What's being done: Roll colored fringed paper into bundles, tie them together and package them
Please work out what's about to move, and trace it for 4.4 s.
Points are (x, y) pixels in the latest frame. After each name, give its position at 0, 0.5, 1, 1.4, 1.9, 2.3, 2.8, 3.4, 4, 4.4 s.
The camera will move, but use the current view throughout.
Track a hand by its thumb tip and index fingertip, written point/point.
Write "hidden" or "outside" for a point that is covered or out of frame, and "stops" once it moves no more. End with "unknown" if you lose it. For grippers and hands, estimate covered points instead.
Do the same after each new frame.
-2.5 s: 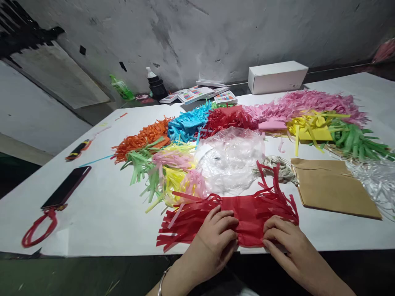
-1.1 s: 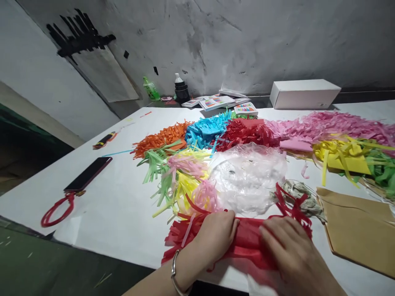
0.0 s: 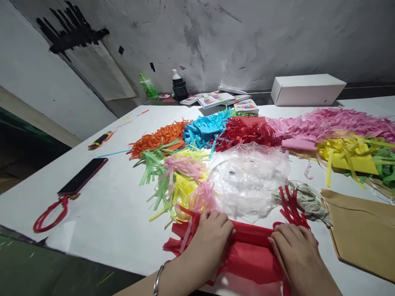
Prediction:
red fringed paper: (252, 234) (248, 231) (251, 235) (254, 235) (249, 234) (249, 239) (252, 239) (256, 235) (275, 233) (298, 202)
left hand: (227, 234)/(229, 237) (235, 225)/(233, 227) (239, 235)/(238, 242) (235, 228)/(234, 233) (239, 231)/(238, 230) (244, 238)/(239, 243) (239, 235)/(238, 237) (259, 267)/(252, 264) (262, 279)/(270, 267) (257, 274)/(264, 258)
right hand: (277, 240)/(271, 246) (268, 245)/(253, 238) (272, 250)/(256, 247) (276, 241)/(269, 247) (264, 243)/(255, 249) (265, 252)/(252, 246) (271, 239)/(266, 248) (265, 240)/(255, 240) (297, 224)/(290, 218) (364, 171)/(359, 167)

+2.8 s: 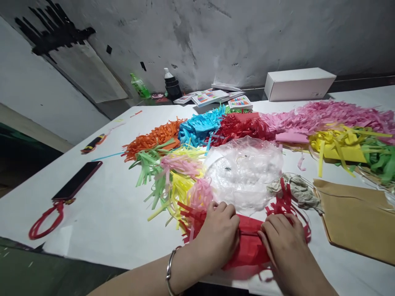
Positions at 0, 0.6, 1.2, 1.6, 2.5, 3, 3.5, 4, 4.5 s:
red fringed paper: (249, 231) (252, 227) (269, 223) (290, 192) (238, 219) (233, 219) (236, 221) (232, 223) (230, 217)
left hand: (236, 228)/(235, 230) (255, 257)/(249, 254) (259, 268)/(267, 255) (254, 263)/(261, 248) (247, 203)/(239, 205) (240, 199)/(240, 207) (244, 204)/(238, 205) (237, 205)/(239, 203) (224, 183)/(228, 187)
right hand: (266, 230)/(262, 238) (260, 231)/(251, 231) (288, 213)/(283, 207) (348, 159)/(344, 155) (247, 197)/(237, 194) (250, 200)/(238, 194) (242, 199)/(238, 198) (244, 210)/(236, 195) (239, 204)/(237, 212)

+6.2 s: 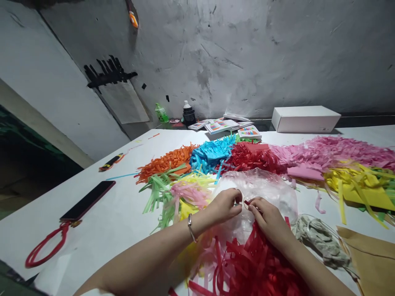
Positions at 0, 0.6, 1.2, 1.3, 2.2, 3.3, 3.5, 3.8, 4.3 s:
red fringed paper: (254, 249) (240, 266) (244, 273) (243, 273) (243, 275) (241, 278) (241, 272) (240, 273) (211, 209)
red fringed paper: (259, 284) (259, 284) (259, 284) (259, 284) (259, 284) (259, 284) (259, 284) (259, 284) outside
left hand: (241, 209)/(242, 206) (234, 229)/(230, 225) (245, 245)/(241, 242) (245, 246)/(241, 242) (239, 244)/(239, 247) (232, 250)/(235, 252) (223, 242)/(227, 246) (227, 232)/(230, 236) (179, 190)/(181, 188)
right hand: (250, 205)/(247, 212) (242, 232)/(245, 248) (250, 244)/(252, 259) (247, 244)/(249, 258) (244, 245)/(244, 260) (238, 248)/(238, 257) (244, 243)/(243, 255) (245, 240)/(239, 235) outside/(259, 291)

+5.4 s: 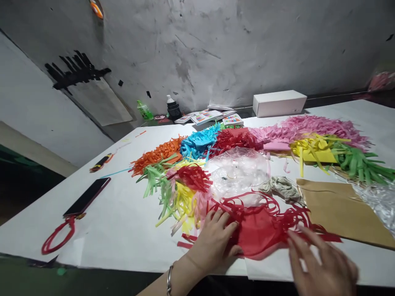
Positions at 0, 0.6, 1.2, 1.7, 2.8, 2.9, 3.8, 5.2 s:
red fringed paper: (258, 230) (259, 231) (258, 227) (254, 239) (247, 235) (247, 234) (245, 236) (241, 236)
left hand: (243, 249)/(240, 226) (224, 222)/(226, 214) (254, 260)/(259, 240) (243, 264)/(253, 265) (234, 231)/(238, 227) (234, 228)/(237, 227) (239, 245)/(246, 244) (239, 236)/(241, 243)
right hand: (293, 244)/(290, 232) (289, 228)/(290, 225) (281, 260)/(264, 239) (278, 266)/(262, 260) (261, 230)/(260, 237) (260, 228)/(260, 236) (251, 247)/(244, 243) (247, 239)/(243, 242)

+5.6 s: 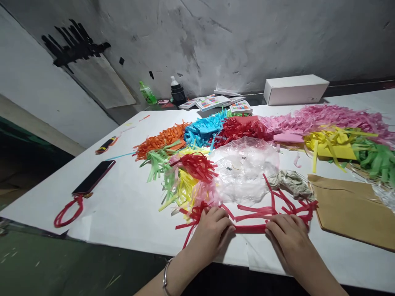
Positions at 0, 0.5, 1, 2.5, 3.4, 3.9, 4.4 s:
red fringed paper: (249, 229) (248, 229) (242, 229) (251, 233) (236, 209) (241, 197) (242, 198)
left hand: (231, 226)/(231, 232) (241, 230)/(243, 233) (238, 227)/(241, 233) (252, 228)/(251, 238) (228, 187)/(225, 194) (224, 168)/(229, 171) (223, 171)/(226, 175)
right hand: (272, 227)/(266, 229) (261, 229)/(255, 228) (248, 228)/(247, 237) (263, 235)/(252, 229) (228, 187)/(227, 199) (234, 176)/(237, 186) (235, 177)/(239, 187)

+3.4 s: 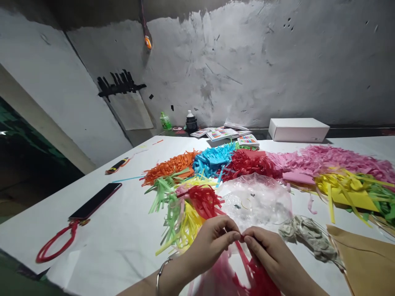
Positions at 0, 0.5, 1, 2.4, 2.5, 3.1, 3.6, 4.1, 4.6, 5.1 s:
red fringed paper: (253, 267) (255, 247) (256, 249) (259, 292) (259, 290) (257, 287) (257, 287) (260, 287) (258, 289) (258, 291)
left hand: (243, 235)/(239, 242) (234, 205)/(240, 209) (233, 209)/(236, 214) (238, 255)/(246, 261) (237, 254)/(245, 257) (237, 255)/(245, 260) (239, 256)/(247, 260) (240, 249)/(243, 247) (236, 253)/(241, 258) (237, 253)/(240, 257)
right hand: (244, 235)/(242, 250) (246, 217)/(250, 230) (247, 218)/(251, 232) (249, 258)/(256, 276) (249, 257)/(251, 273) (248, 260)/(247, 271) (247, 258)/(253, 275) (248, 251)/(249, 265) (245, 257)/(245, 262) (247, 253)/(246, 264)

